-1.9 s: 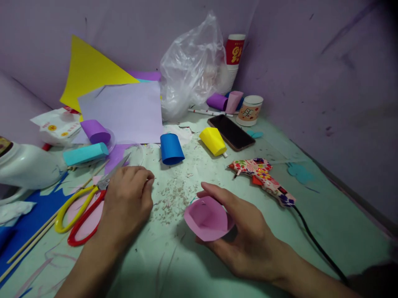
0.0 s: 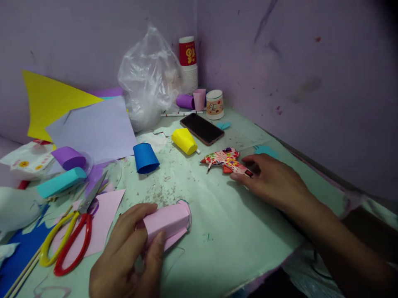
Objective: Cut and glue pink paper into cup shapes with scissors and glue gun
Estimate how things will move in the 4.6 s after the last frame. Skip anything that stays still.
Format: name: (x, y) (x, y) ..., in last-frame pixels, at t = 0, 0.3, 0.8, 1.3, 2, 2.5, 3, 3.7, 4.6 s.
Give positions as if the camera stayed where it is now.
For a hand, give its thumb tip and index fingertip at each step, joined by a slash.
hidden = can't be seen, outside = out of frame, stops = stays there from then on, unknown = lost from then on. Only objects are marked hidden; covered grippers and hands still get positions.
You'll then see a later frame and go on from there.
pink paper cup: (167, 224) (166, 223) (164, 233) (165, 230) (166, 235) (176, 238) (179, 237) (182, 238) (182, 238)
left hand: (157, 233)/(153, 247) (155, 232)/(154, 239) (152, 244)/(148, 268) (166, 235)/(160, 234) (137, 236)/(140, 216) (165, 247)/(167, 216) (168, 239)/(174, 223) (167, 244)/(175, 222) (171, 247)/(178, 220)
right hand: (233, 169)/(240, 161) (227, 171)/(235, 164) (187, 210)/(189, 226) (186, 210)/(195, 229) (190, 240)/(160, 199) (181, 237)/(145, 216) (175, 224)/(153, 214) (178, 219)/(159, 214) (189, 242)/(163, 226)

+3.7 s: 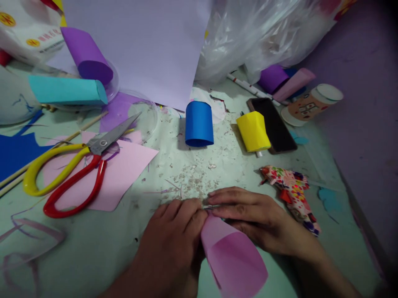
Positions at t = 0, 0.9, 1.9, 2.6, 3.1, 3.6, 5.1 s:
pink paper cup: (231, 257) (234, 260) (232, 261) (221, 252) (229, 255) (217, 244) (190, 237)
left hand: (193, 239)/(208, 219) (194, 242)/(211, 219) (199, 238)/(212, 224) (203, 244)/(210, 225) (204, 246)/(209, 229) (211, 248)/(209, 216) (207, 268)/(189, 221)
right hand: (230, 231)/(210, 214) (255, 281)/(242, 256) (267, 253)/(220, 236) (223, 288)/(208, 232) (229, 292)/(256, 206) (215, 254)/(214, 227) (234, 277)/(252, 209)

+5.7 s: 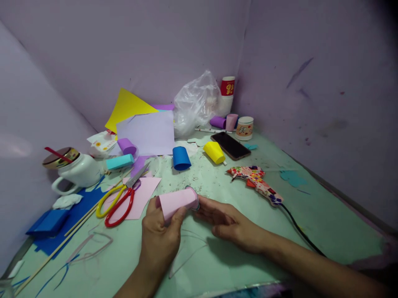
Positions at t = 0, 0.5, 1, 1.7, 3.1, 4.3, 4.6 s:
pink paper cup: (178, 204) (178, 204) (178, 201) (178, 202) (212, 205) (201, 203) (199, 210)
left hand: (183, 204)/(185, 204) (182, 203)/(182, 202) (174, 189)/(174, 209) (177, 207)/(176, 207) (188, 216)/(194, 202) (200, 220)/(189, 190) (204, 221)/(193, 196)
right hand: (217, 242)/(187, 197) (219, 243)/(187, 199) (212, 225)/(191, 198) (214, 209)/(199, 192) (202, 219)/(211, 176) (207, 210)/(205, 215) (209, 222)/(205, 224)

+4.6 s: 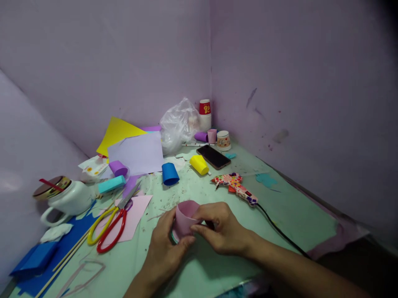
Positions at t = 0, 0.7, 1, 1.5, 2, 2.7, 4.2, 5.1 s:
pink paper cup: (186, 219) (187, 212) (186, 211) (176, 213) (174, 214) (177, 283) (188, 204) (195, 188)
red and yellow scissors: (119, 209) (119, 209) (119, 209) (119, 209) (119, 209) (119, 209) (121, 208) (170, 228)
left hand: (191, 229)/(182, 208) (191, 231)/(177, 200) (178, 213)/(180, 201) (164, 211)/(170, 206) (163, 213)/(169, 206) (164, 247)/(182, 246) (114, 222)/(116, 208) (165, 239)/(168, 214)
right hand: (194, 228)/(191, 231) (193, 210)/(191, 207) (204, 194)/(202, 184) (232, 195)/(236, 196) (232, 189)/(231, 188) (177, 215)/(171, 245) (196, 175)/(187, 182) (202, 171)/(203, 165)

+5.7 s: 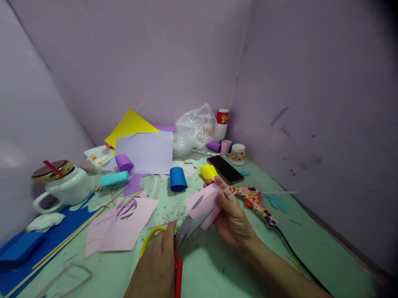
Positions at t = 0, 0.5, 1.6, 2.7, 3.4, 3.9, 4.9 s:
pink paper cup: (205, 206) (204, 206) (199, 214) (195, 218) (193, 218) (196, 213) (206, 271)
red and yellow scissors: (177, 241) (176, 242) (175, 246) (172, 246) (174, 250) (159, 237) (130, 224)
small pink paper strip: hidden hidden hidden (212, 201) (211, 200) (218, 281) (218, 281)
left hand: (171, 254)/(175, 222) (166, 256)/(174, 226) (166, 256)/(175, 231) (164, 254)/(174, 235) (158, 262)/(175, 239) (151, 244)/(163, 230) (177, 269)/(207, 230)
right hand: (219, 191)/(218, 180) (219, 191)/(217, 180) (220, 196)/(205, 182) (207, 209)/(201, 186) (207, 207)/(200, 185) (208, 197)/(204, 182) (185, 232)/(180, 231)

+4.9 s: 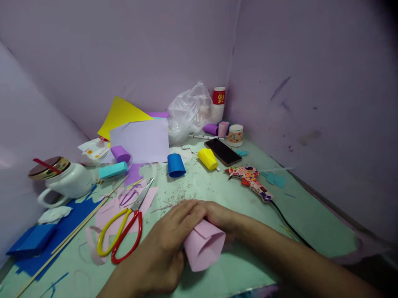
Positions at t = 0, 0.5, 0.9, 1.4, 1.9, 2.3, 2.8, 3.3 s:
pink paper cup: (204, 245) (184, 212) (178, 206) (177, 212) (177, 213) (176, 212) (177, 212) (180, 210)
floral hot glue gun: (249, 179) (240, 172) (248, 176) (222, 196) (201, 205) (200, 204) (204, 201) (209, 191)
left hand: (178, 245)/(203, 211) (180, 225)/(183, 206) (181, 222)/(175, 204) (183, 225)/(178, 222) (181, 223)/(175, 224) (181, 221)/(172, 223) (180, 222)/(173, 221) (179, 225)/(172, 221)
right hand: (183, 214)/(179, 214) (239, 178)/(240, 176) (242, 183)/(250, 185) (230, 217)/(230, 224) (206, 223)/(192, 205) (204, 220)/(192, 204) (206, 216)/(197, 200) (207, 207)/(200, 187)

